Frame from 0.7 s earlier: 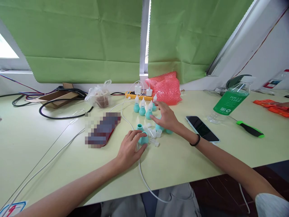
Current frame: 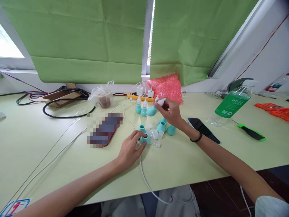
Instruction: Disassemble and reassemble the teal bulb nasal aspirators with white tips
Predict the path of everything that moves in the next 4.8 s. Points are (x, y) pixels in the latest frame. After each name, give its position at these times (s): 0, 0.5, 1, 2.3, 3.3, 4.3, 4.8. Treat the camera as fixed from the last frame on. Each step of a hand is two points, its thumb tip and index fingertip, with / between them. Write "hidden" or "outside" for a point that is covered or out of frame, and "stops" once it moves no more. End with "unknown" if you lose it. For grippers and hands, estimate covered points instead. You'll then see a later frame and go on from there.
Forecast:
teal aspirator bulb: (152, 111) (144, 156) (142, 150) (140, 156) (140, 155) (141, 156) (139, 159)
white aspirator tip: (161, 102) (155, 140) (158, 131) hidden hidden hidden hidden
clear plastic aspirator collar: (157, 106) (150, 148) (150, 143) (143, 139) (142, 138) (142, 138) (145, 143)
left hand: (144, 142)/(147, 138) (150, 154)/(151, 143) (150, 150)/(148, 146) (142, 138)/(143, 144) (139, 138)/(140, 143) (141, 138)/(141, 145) (146, 141)/(147, 148)
right hand: (156, 105)/(158, 107) (152, 144)/(151, 144) (153, 121)/(154, 133) (148, 142)/(147, 140) (146, 142)/(145, 140) (148, 140)/(146, 141) (151, 146)/(147, 144)

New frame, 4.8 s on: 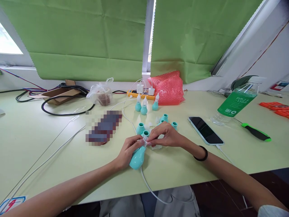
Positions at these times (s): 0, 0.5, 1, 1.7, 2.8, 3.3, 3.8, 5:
teal aspirator bulb: (138, 159) (138, 157) (138, 154) (139, 157) (140, 154) (141, 155) (140, 152) (145, 156)
clear plastic aspirator collar: (144, 142) (143, 139) (140, 136) (141, 139) (142, 136) (141, 136) (140, 135) (150, 150)
left hand: (144, 140)/(146, 147) (143, 139)/(141, 147) (138, 136)/(138, 143) (141, 141)/(139, 148) (140, 136)/(140, 143) (141, 137)/(140, 142) (138, 135)/(139, 141) (151, 154)/(151, 157)
right hand: (150, 145)/(146, 143) (148, 143)/(144, 143) (146, 141)/(143, 141) (146, 144)/(145, 144) (146, 143)/(145, 138) (147, 139)/(145, 139) (156, 121)/(156, 123) (146, 144)/(156, 151)

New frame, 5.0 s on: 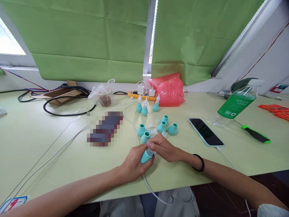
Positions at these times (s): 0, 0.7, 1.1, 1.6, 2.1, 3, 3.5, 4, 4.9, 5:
teal aspirator bulb: (146, 137) (146, 137) (146, 137) (146, 137) (146, 137) (146, 137) (146, 137) (146, 137) (147, 157) (146, 157)
teal aspirator bulb: (146, 157) (146, 162) (146, 151) (149, 144) (175, 113) (174, 121) stops
teal aspirator bulb: (156, 107) (156, 107) (156, 107) (156, 107) (156, 107) (161, 102) (142, 148) (136, 144) (140, 143) (140, 142)
white aspirator tip: (158, 98) (158, 98) (158, 98) (158, 98) (158, 98) (174, 87) (157, 137) (160, 124) hidden hidden
clear plastic aspirator collar: (151, 151) (157, 135) (159, 121) hidden hidden hidden hidden hidden hidden hidden
clear plastic aspirator collar: (157, 102) (157, 102) (157, 102) (157, 102) (157, 102) (168, 94) (151, 142) (144, 137) (146, 135) (146, 135)
left hand: (152, 155)/(152, 158) (152, 156)/(150, 161) (149, 154)/(152, 152) (152, 150)/(149, 145) (150, 154)/(150, 155) (148, 152)/(147, 142) (149, 148)/(150, 140) (144, 143)/(143, 135) (146, 141)/(146, 135) (146, 141)/(145, 135)
right hand: (147, 145)/(157, 153) (152, 131)/(158, 141) (155, 121)/(160, 123) (151, 149)/(150, 140) (175, 109)/(178, 111) (167, 93)/(168, 97) (153, 137)/(152, 139) (159, 115)/(159, 125) (152, 154)/(148, 153) (151, 156)/(148, 155)

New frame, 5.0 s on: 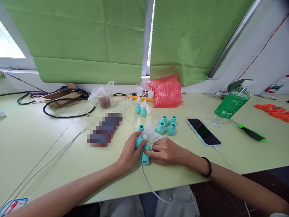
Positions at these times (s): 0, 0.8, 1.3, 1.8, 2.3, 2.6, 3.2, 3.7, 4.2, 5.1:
teal aspirator bulb: (145, 157) (153, 117) stops
teal aspirator bulb: (139, 142) (138, 147) (144, 158) (144, 161) (145, 158) (145, 158) (145, 159) (145, 161) (144, 160) (142, 153)
clear plastic aspirator collar: (145, 135) (140, 134) (145, 143) (147, 144) (145, 143) (144, 143) (145, 145) (147, 146) (146, 144) (143, 139)
left hand: (145, 141)/(145, 135) (140, 136)/(144, 138) (149, 144)/(145, 144) (151, 145)/(145, 146) (150, 148)/(139, 149) (150, 149)/(139, 149) (151, 150)/(140, 150) (151, 153)/(141, 153) (149, 149)/(139, 149) (147, 143)/(141, 143)
right hand: (150, 155)/(148, 155) (154, 117)/(156, 115) (151, 147)/(149, 141) (151, 146)/(150, 142) (149, 147)/(148, 144) (149, 148)/(149, 144) (150, 147)/(149, 145) (152, 148)/(151, 149) (153, 146)/(152, 146) (159, 133)/(157, 134)

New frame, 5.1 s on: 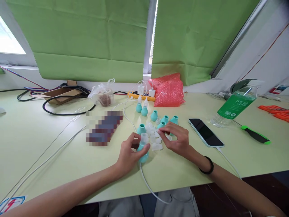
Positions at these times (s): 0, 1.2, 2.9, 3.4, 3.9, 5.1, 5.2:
teal aspirator bulb: (143, 154) (153, 166) (148, 137) (167, 114) stops
teal aspirator bulb: (144, 112) (144, 112) (144, 112) (144, 112) (144, 111) (141, 156) (142, 156)
white aspirator tip: (146, 102) (146, 102) (146, 102) (146, 102) (145, 102) (157, 125) (155, 126)
clear plastic aspirator collar: (144, 139) (165, 140) hidden hidden hidden hidden hidden
clear plastic aspirator collar: (145, 106) (145, 106) (145, 106) (145, 106) (145, 105) (145, 139) (146, 140)
left hand: (148, 143)/(142, 143) (161, 173)/(160, 163) (147, 144)/(145, 138) (149, 152)/(153, 152) (149, 152)/(153, 153) (148, 145)/(149, 146) (149, 145)/(149, 149)
right hand: (160, 133)/(158, 134) (159, 130)/(164, 141) (150, 133)/(154, 133) (167, 110)/(170, 111) (143, 102)/(147, 102) (155, 124)/(156, 127) (154, 126)/(154, 126)

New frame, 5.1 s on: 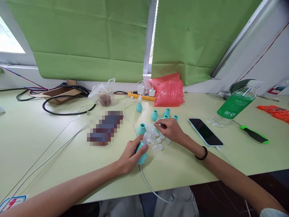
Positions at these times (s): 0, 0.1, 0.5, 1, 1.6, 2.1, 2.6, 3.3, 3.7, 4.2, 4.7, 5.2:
teal aspirator bulb: (142, 155) (143, 155) (143, 152) (140, 152) (147, 153) (147, 149) (146, 150) (146, 153) (144, 152) (143, 152) (143, 147) (149, 156)
clear plastic aspirator collar: (146, 139) (147, 139) (146, 136) (143, 136) (145, 137) (145, 138) (145, 136) (147, 138) (144, 136) (143, 135) (150, 139) (155, 151)
left hand: (148, 144)/(150, 145) (149, 144)/(150, 148) (149, 140)/(149, 143) (143, 138)/(145, 143) (149, 144)/(145, 147) (149, 145)/(144, 147) (148, 144)/(143, 147) (149, 145)/(147, 147) (147, 141)/(142, 146) (146, 139)/(143, 142) (152, 146)/(147, 148) (158, 161)/(153, 161)
right hand: (155, 124)/(156, 127) (155, 126)/(154, 126) (156, 149)/(157, 150) (147, 145)/(151, 145) (150, 144)/(147, 139) (150, 143)/(150, 142) (150, 142)/(147, 139) (153, 141)/(152, 144) (153, 140)/(152, 143) (155, 133)/(154, 136) (156, 130)/(154, 131) (151, 142)/(160, 151)

